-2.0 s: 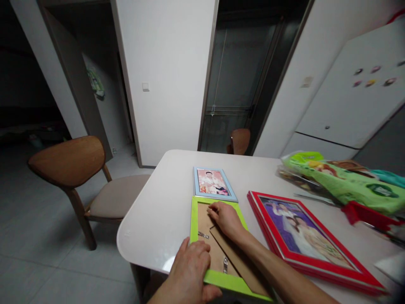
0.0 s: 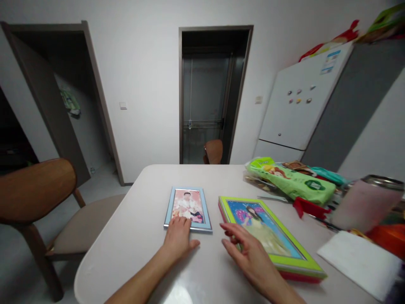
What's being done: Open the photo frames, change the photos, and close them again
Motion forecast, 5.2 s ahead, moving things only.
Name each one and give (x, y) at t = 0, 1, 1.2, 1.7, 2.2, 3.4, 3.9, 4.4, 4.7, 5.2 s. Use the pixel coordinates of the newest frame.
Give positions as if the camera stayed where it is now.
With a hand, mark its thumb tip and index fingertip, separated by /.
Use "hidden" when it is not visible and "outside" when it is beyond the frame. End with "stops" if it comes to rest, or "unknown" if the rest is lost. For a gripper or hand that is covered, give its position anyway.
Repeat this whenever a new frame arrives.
light blue photo frame: (188, 208) (175, 246) (175, 248) (176, 249) (181, 251) (182, 247) (192, 259) (190, 244) stops
brown backing board with stand: hidden (178, 243) (179, 245) (180, 245) (184, 249) (183, 245) (170, 238) (135, 249) (132, 251) (126, 252)
pink portrait photo with cream paper backing: (188, 206) hidden hidden hidden hidden hidden hidden (189, 243) (189, 239) (160, 231)
left hand: (198, 244)/(194, 223) (155, 271)/(152, 248) (158, 279)/(157, 258) (173, 287)/(171, 271) (173, 290)/(168, 278) (178, 297)/(172, 276) (158, 245)/(154, 228) (119, 247)/(120, 237) (146, 244)/(144, 228) (140, 238)/(142, 222)
right hand: (225, 237)/(219, 224) (187, 262)/(181, 249) (186, 268)/(179, 255) (181, 263)/(177, 262) (200, 236)/(194, 237) (183, 237)/(184, 227) (177, 244)/(176, 231) (208, 241)/(208, 224) (208, 231)/(208, 213) (209, 234)/(209, 218)

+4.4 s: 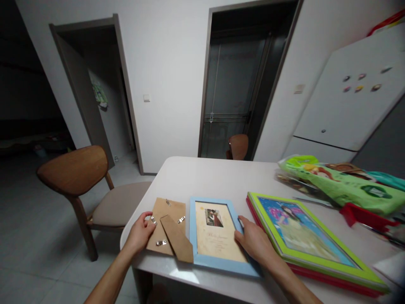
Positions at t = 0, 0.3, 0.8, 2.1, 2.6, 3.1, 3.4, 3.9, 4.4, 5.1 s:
brown backing board with stand: (169, 227) (169, 227) (167, 227) (167, 227) (167, 227) (167, 227) (168, 227) (167, 214) (216, 231) (212, 226)
pink portrait photo with cream paper backing: (217, 231) (220, 226) (195, 214) (200, 212) (220, 230) (217, 232) (219, 232) (219, 232) hidden hidden
left hand: (155, 223)/(155, 215) (180, 224)/(177, 209) (177, 218)/(178, 204) (192, 215)/(194, 207) (213, 268)/(209, 240) (187, 264)/(187, 233) (164, 263)/(162, 234) (163, 245)/(162, 219) (221, 264)/(216, 238) (221, 271)/(213, 248)
right hand: (239, 231)/(238, 216) (242, 221)/(240, 205) (241, 224)/(240, 210) (210, 211)/(207, 205) (234, 220)/(227, 211) (225, 224)/(227, 214) (176, 250)/(178, 234) (180, 237)/(174, 215) (234, 247)/(225, 238) (227, 234)/(222, 229)

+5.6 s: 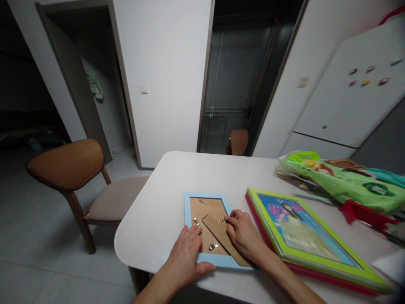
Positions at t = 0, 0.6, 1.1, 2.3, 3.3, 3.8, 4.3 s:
green photo frame: (304, 232) (304, 232) (304, 232) (304, 232) (322, 263) (246, 218) (218, 199)
red photo frame: (296, 268) (296, 268) (296, 268) (296, 268) (318, 270) (245, 223) (218, 204)
light blue photo frame: (213, 228) (212, 228) (208, 228) (209, 224) (324, 224) (249, 193) (221, 179)
pink portrait photo with cream paper backing: hidden hidden hidden hidden (309, 222) (244, 192) (218, 178)
left hand: (215, 275)/(206, 251) (214, 276)/(205, 256) (209, 279)/(201, 257) (211, 267)/(199, 251) (289, 240)/(271, 216) unknown
right hand: (229, 223)/(224, 221) (219, 249)/(207, 246) (198, 232)/(193, 229) (221, 196)/(218, 198) (337, 223)/(325, 222) (267, 199)/(263, 199) (240, 176)/(242, 169)

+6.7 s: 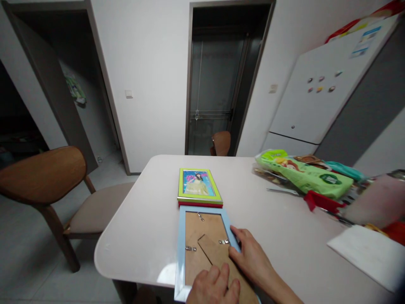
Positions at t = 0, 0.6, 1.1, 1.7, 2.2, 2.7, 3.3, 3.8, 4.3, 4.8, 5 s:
light blue photo frame: (210, 251) (208, 250) (206, 250) (206, 241) (205, 244) (205, 280) (213, 245) (216, 240) (221, 247) stops
brown backing board with stand: (209, 249) (206, 247) (204, 246) (204, 239) (203, 241) (189, 232) (150, 236) (145, 235) stops
pink portrait photo with cream paper backing: hidden hidden hidden hidden hidden hidden (213, 244) (206, 220) (185, 241) stops
left hand: (234, 286)/(238, 279) (191, 255)/(185, 224) (184, 253)/(184, 225) (183, 242)/(183, 216) (183, 247)/(181, 222) (180, 224)/(178, 214) (140, 225)/(137, 213) (216, 235)/(206, 202) (161, 246)/(156, 218) (176, 279)/(182, 240) (180, 275)/(192, 247)
right hand: (235, 244)/(229, 225) (226, 236)/(219, 230) (187, 242)/(186, 243) (203, 227)/(195, 216) (207, 255)/(202, 237) (198, 239)/(193, 226) (231, 229)/(229, 216) (228, 222)/(233, 206) (239, 227)/(239, 219) (237, 226)/(238, 219) (233, 227)/(231, 216)

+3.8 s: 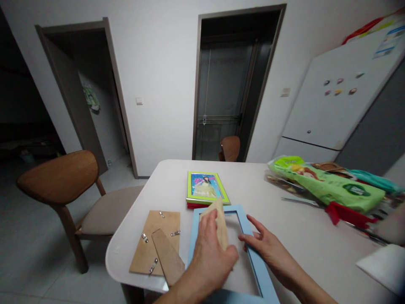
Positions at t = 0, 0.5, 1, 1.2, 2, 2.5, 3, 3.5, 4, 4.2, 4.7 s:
light blue photo frame: (228, 251) (232, 258) (230, 257) (230, 257) (231, 260) (228, 255) (230, 256) (230, 256) (225, 253) stops
brown backing board with stand: (158, 242) (158, 242) (158, 242) (158, 242) (158, 242) (158, 242) (158, 241) (202, 248) (225, 250) stops
pink portrait photo with cream paper backing: (216, 228) (194, 249) (195, 250) (195, 247) (235, 257) (228, 254) (229, 255) (229, 255) hidden hidden hidden
left hand: (228, 245)/(217, 210) (170, 252)/(166, 224) (186, 289)/(192, 248) (190, 285)/(202, 256) (217, 300)/(217, 261) (227, 300)/(225, 270) (145, 285)/(149, 248) (201, 288)/(198, 248) (223, 292)/(218, 261) outside/(218, 261) outside/(220, 270)
right hand: (241, 232)/(245, 216) (252, 238)/(252, 229) (250, 237)/(251, 230) (246, 237)/(243, 225) (244, 238)/(237, 224) (238, 238)/(236, 222) (163, 274)/(163, 247) (233, 275)/(219, 252) (249, 282)/(236, 260) (243, 257)/(235, 246) (245, 244)/(237, 240)

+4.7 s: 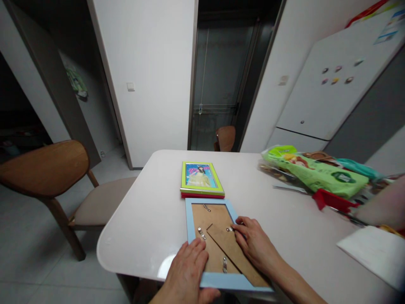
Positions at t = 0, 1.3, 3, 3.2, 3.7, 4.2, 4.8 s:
green photo frame: (201, 177) (201, 177) (201, 177) (201, 177) (201, 177) (200, 177) (209, 214)
light blue photo frame: (218, 241) (213, 238) (266, 231) (271, 221) (281, 225) (286, 228) (286, 228)
brown backing board with stand: (217, 238) (212, 237) (268, 229) hidden hidden hidden hidden
pink portrait photo with cream paper backing: hidden hidden hidden (274, 219) (282, 224) (284, 227) (284, 227)
left hand: (218, 298)/(212, 257) (209, 295)/(205, 264) (284, 289)/(263, 258) (279, 252)/(244, 206) (275, 261)/(264, 238) (201, 202)/(198, 198) (206, 226)/(202, 212)
right hand: (236, 231)/(229, 227) (206, 234)/(201, 232) (249, 240)/(234, 231) (285, 222)/(279, 211) (300, 221)/(293, 214) (213, 197)/(211, 185) (220, 206)/(220, 191)

